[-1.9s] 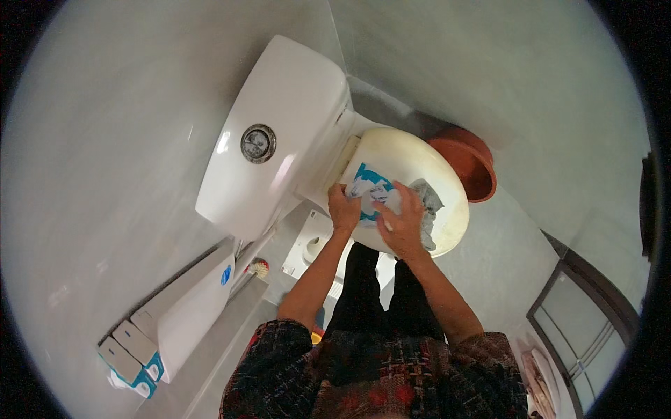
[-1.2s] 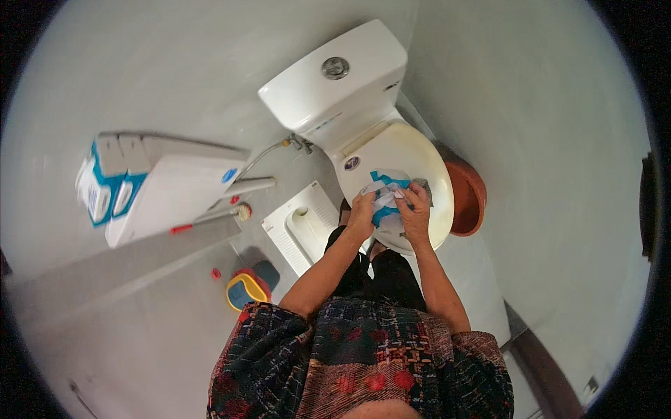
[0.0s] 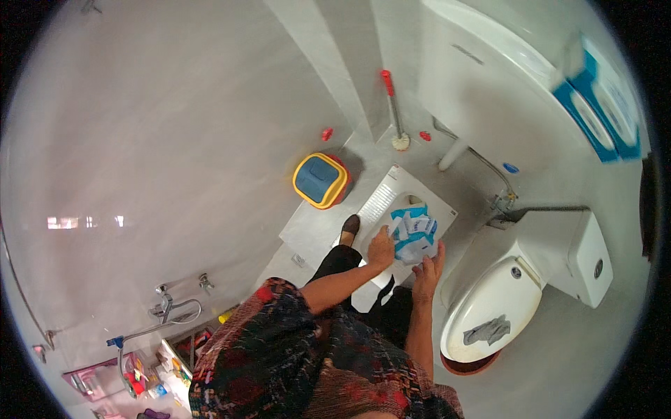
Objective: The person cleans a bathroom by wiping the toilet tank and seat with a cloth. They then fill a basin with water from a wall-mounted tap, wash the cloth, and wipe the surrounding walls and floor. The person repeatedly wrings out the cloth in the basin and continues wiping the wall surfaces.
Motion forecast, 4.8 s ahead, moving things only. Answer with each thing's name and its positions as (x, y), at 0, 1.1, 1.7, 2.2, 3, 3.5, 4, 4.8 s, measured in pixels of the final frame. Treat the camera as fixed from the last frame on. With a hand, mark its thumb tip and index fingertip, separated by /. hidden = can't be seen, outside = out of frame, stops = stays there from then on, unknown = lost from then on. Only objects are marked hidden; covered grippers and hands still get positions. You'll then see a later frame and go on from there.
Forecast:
blue and white plastic wrapper: (413, 233) (339, 181) (317, 171) (317, 166) (325, 161) (325, 161) hidden hidden
yellow and blue bin lid: (319, 179) (319, 179) (315, 183) (312, 182) (316, 188) (316, 195) (316, 185) (318, 183)
small white scrap: hidden hidden hidden (309, 197) (305, 210) (307, 218) (307, 210) (306, 209)
left hand: (392, 235)/(386, 228) (306, 205)/(305, 203) (314, 211)/(313, 194) (310, 203)/(309, 187) (305, 217)/(303, 199) (308, 214)/(299, 211) (304, 200)/(304, 202) (304, 200)/(301, 201)
right hand: (420, 257)/(433, 243) (344, 185)/(343, 178) (326, 173)/(326, 168) (319, 179)/(318, 168) (318, 187)/(324, 172) (320, 193)/(322, 180) (321, 175)/(323, 167) (318, 177)/(317, 170)

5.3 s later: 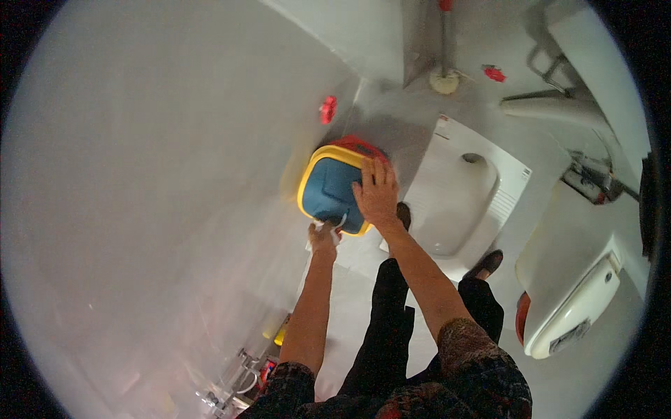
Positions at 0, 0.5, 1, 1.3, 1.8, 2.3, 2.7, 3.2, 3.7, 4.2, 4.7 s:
gray cloth: (569, 335) (569, 335) (569, 335) (569, 335) (569, 335) (569, 335) (569, 335) (577, 329) (586, 337) hidden hidden
small white scrap: (334, 230) (333, 247) (326, 240) (324, 249) (375, 260) (496, 302) hidden hidden hidden hidden hidden
left hand: (325, 221)/(323, 218) (321, 236)/(333, 230) (324, 244)/(327, 231) (321, 240)/(324, 234) (385, 248)/(382, 246) (511, 294)/(508, 287) (562, 331)/(550, 326) (554, 336)/(563, 330) (573, 337)/(581, 327) unknown
right hand: (356, 184)/(366, 159) (408, 227)/(415, 209) (337, 247)/(335, 229) (357, 238)/(359, 225) (432, 266)/(434, 262) (520, 310)/(526, 301) (554, 348)/(562, 344) (495, 384)/(497, 375) (524, 371)/(527, 361) (539, 365)/(543, 355) (543, 365)/(547, 354)

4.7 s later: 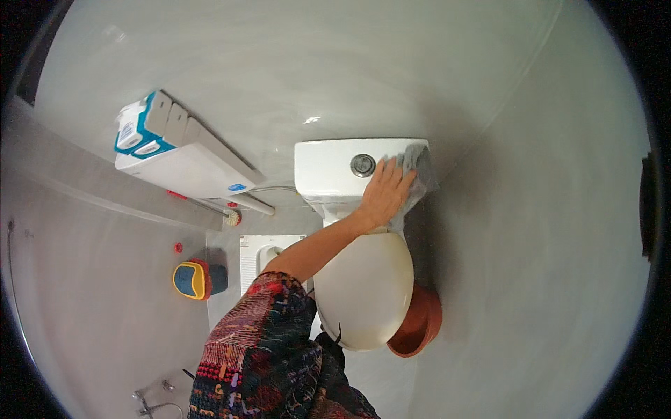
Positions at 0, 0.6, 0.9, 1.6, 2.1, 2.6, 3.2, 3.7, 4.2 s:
gray cloth: (413, 178) (357, 153) (321, 173) (317, 159) (410, 155) (387, 198) (368, 212) (340, 223) (350, 206)
left hand: (400, 191)/(409, 171) (347, 167)/(358, 145) (309, 189)/(305, 158) (272, 167)/(289, 163) (319, 175)/(307, 153) stops
right hand: (359, 352)/(368, 344) (392, 361)/(400, 350) (363, 270)/(372, 254) (291, 185)/(289, 171) (393, 152)/(396, 139) (397, 191)/(417, 199) (383, 205)/(399, 208) (365, 222)/(363, 219) (315, 204)/(346, 197)

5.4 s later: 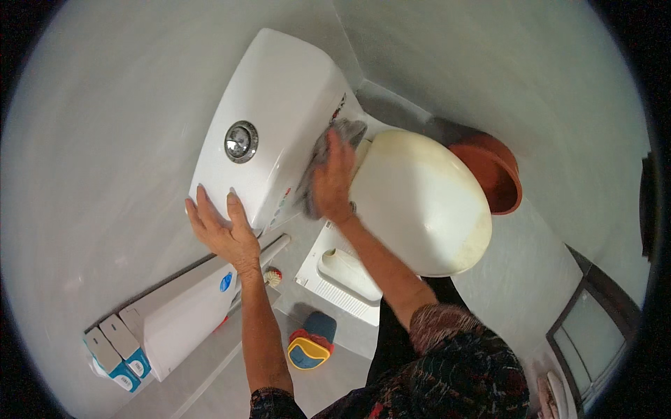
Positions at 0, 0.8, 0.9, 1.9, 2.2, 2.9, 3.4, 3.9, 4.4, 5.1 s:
gray cloth: (330, 157) (414, 143) (435, 149) (393, 244) (445, 274) (405, 251) (439, 203) (484, 238) (541, 275) (544, 297)
left hand: (233, 196)/(202, 189) (224, 198)/(198, 189) (222, 197)/(198, 188) (218, 195)/(194, 186) (224, 193)/(197, 188) (237, 191)/(202, 188) (231, 186)/(201, 181) (422, 245)/(397, 240) (535, 286)/(528, 269) (529, 311)/(522, 301)
right hand: (321, 168)/(334, 134) (384, 172)/(383, 154) (403, 171)/(408, 150) (397, 274)/(387, 273) (433, 283)/(424, 278) (419, 277)/(395, 275) (429, 216)/(423, 192) (478, 252)/(477, 234) (551, 277)/(546, 260) (563, 286)/(560, 287)

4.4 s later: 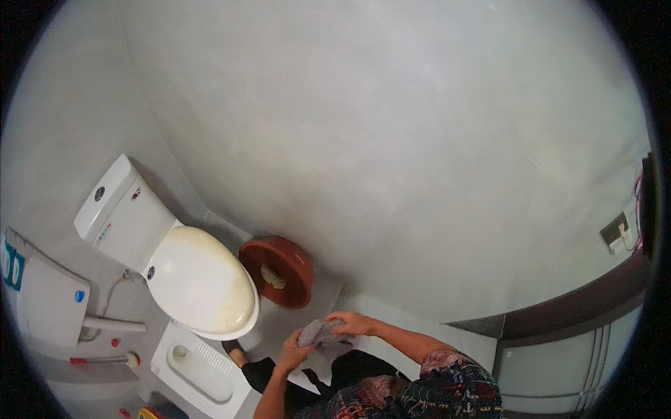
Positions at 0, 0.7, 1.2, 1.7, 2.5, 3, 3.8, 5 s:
gray cloth: (321, 334) (328, 354) (325, 396) outside outside hidden hidden hidden
left hand: (315, 346)/(305, 333) (328, 376)/(315, 368) outside/(290, 409) outside outside (393, 402)/(384, 408) (375, 393)/(372, 398) (370, 413)/(361, 417)
right hand: (331, 332)/(324, 319) (333, 330)/(334, 334) outside (317, 416)/(322, 411) (319, 334)/(319, 331) (274, 296)/(270, 286) (281, 301)/(282, 292) (236, 356)/(229, 347)

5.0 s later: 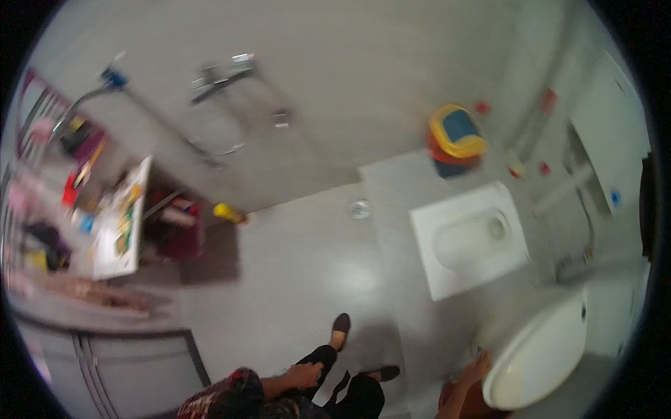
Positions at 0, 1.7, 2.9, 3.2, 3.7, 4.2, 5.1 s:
tan cloth: hidden (357, 363) (528, 376) (529, 382) (543, 368) (572, 365) (575, 345)
left hand: (317, 383)/(320, 368) (137, 222)/(131, 223) (542, 349)/(545, 342) (559, 327)/(562, 318) (542, 343)/(556, 328) unknown
right hand: (480, 356)/(488, 351) (371, 352)/(383, 350) (521, 406)/(521, 405) (518, 397)/(525, 410) (537, 355)/(550, 359) (572, 351)/(579, 353) (579, 324)/(578, 328)

